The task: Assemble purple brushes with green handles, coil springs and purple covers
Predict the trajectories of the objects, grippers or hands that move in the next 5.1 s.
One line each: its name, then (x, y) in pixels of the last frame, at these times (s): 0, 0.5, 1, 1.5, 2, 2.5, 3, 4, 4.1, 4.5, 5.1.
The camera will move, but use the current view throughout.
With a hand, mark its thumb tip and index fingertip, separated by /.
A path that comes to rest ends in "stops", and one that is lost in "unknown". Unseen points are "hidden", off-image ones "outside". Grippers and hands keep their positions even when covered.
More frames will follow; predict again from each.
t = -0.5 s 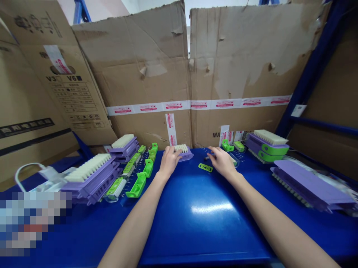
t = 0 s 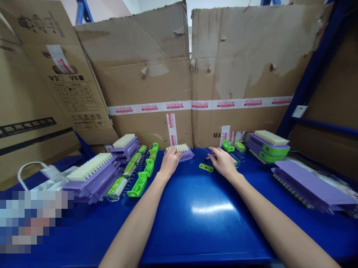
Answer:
small green slotted plate: (206, 167) (206, 167) (206, 167) (206, 169) (200, 168) (196, 164) (199, 167) stops
metal coil spring: (202, 147) (202, 147) (198, 147) (209, 140) (210, 140) (211, 150) (197, 158) (198, 159) (198, 159) (207, 156) (203, 159)
left hand: (181, 155)/(180, 158) (186, 159)/(185, 152) (203, 171)/(205, 159) (205, 172)/(201, 170) (200, 173)/(196, 172) (199, 166)/(197, 161) (199, 164)/(200, 158) (197, 160)/(200, 158) (197, 159)/(200, 158) (198, 158)/(196, 154) (198, 160)/(196, 160)
right hand: (210, 154)/(207, 148) (209, 154)/(207, 148) (203, 158)/(202, 151) (208, 152)/(210, 149) (207, 150)/(206, 149) (202, 158)/(204, 152) (201, 158)/(203, 151) (199, 160)/(199, 154) (199, 159)/(199, 153) (199, 162)/(199, 155) (195, 163)/(197, 160)

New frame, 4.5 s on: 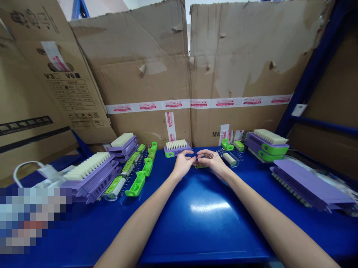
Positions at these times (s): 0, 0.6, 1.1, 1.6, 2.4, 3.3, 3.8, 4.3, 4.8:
small green slotted plate: (200, 166) (200, 166) (200, 166) (200, 166) (193, 163) (195, 157) stops
metal coil spring: (206, 156) (202, 158) (201, 160) (207, 153) (212, 147) (206, 155) (204, 157) (203, 157) (205, 154)
left hand: (196, 158)/(195, 153) (197, 159)/(195, 159) (198, 160)/(197, 159) (196, 160)/(197, 158) (194, 164)/(195, 167) (199, 155)/(198, 153) stops

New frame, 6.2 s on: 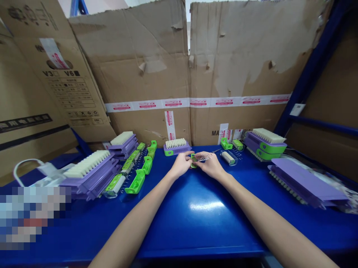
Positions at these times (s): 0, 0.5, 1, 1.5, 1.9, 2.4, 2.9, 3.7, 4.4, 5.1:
metal coil spring: (204, 157) (203, 156) (203, 157) (204, 154) (203, 156) (203, 153) (204, 155) (206, 159) (200, 157) (202, 168)
left hand: (192, 161)/(195, 152) (193, 159)/(196, 151) (193, 161)/(195, 152) (195, 158)/(196, 153) (194, 161)/(194, 151) (196, 159)/(195, 152) (193, 161)/(195, 153) (197, 163)/(197, 153) (196, 166)/(198, 155) (196, 168)/(199, 155)

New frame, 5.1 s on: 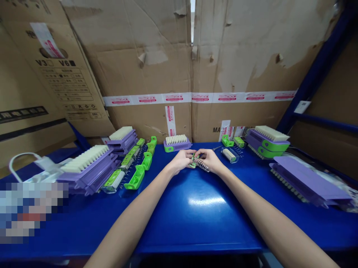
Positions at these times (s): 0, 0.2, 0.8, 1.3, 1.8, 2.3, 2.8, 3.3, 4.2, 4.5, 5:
small green slotted plate: (193, 161) (193, 161) (193, 157) (195, 156) (195, 156) (192, 156) (199, 151) (208, 148) (218, 143) (219, 138) (216, 141)
metal coil spring: (202, 165) (199, 161) (197, 148) (203, 142) (203, 140) (204, 140) (194, 134) (198, 141) (206, 146) (205, 140) (200, 142)
left hand: (196, 165)/(199, 152) (196, 164)/(199, 153) (195, 162)/(197, 151) (197, 159)/(195, 148) (201, 164)/(199, 150) (198, 162)/(194, 146) (198, 158)/(195, 144) (179, 153)/(173, 139) (186, 157)/(177, 141) (183, 154)/(179, 139) (183, 152)/(177, 138)
right hand: (194, 160)/(195, 159) (193, 161)/(194, 159) (194, 160)/(193, 146) (196, 153)/(196, 148) (194, 154)/(195, 144) (192, 158)/(193, 149) (196, 153)/(199, 143) (207, 144)/(210, 139) (216, 142)/(219, 136) (216, 138)/(219, 132) (211, 144)/(213, 132)

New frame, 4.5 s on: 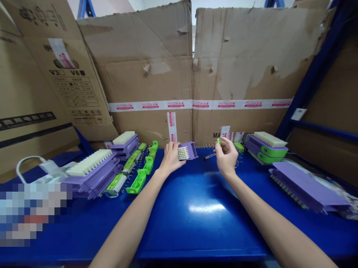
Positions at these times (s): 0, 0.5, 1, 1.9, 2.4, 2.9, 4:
small green slotted plate: (219, 144) (216, 147) (199, 154) (194, 152) (189, 149) (190, 149) (180, 146)
metal coil spring: (206, 146) (201, 147) (192, 151) hidden hidden hidden hidden
cream roller with green end: (229, 160) (229, 160) (229, 160) (229, 160) (229, 160) (229, 160) (222, 144)
left hand: (184, 159)/(181, 144) (184, 157)/(178, 143) (190, 161)/(182, 146) (193, 159)/(185, 146) (193, 157)/(182, 145) (192, 157)/(182, 145) (185, 152)/(172, 143)
right hand: (216, 144)/(219, 138) (211, 149)/(213, 138) (198, 157)/(195, 145) (194, 156)/(193, 144) (196, 155)/(192, 148) (195, 156)/(192, 152) (223, 141)/(221, 141)

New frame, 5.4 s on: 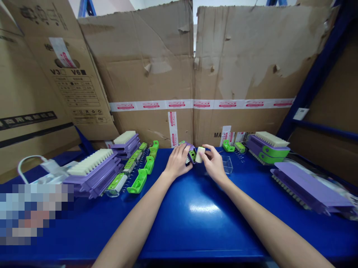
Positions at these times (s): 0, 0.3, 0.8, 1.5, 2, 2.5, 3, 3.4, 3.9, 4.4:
left hand: (190, 162)/(191, 146) (191, 162)/(192, 146) (193, 162)/(195, 145) (194, 160)/(195, 146) (193, 160)/(193, 146) (192, 161)/(194, 150) (192, 164)/(195, 149) (192, 164)/(196, 150) (191, 163)/(198, 155) (191, 162)/(196, 155)
right hand: (200, 152)/(202, 146) (203, 150)/(204, 147) (201, 153)/(202, 148) (200, 155)/(199, 150) (200, 153)/(198, 151) (198, 155)/(200, 144) (202, 149)/(196, 154) (203, 148)/(194, 159) stops

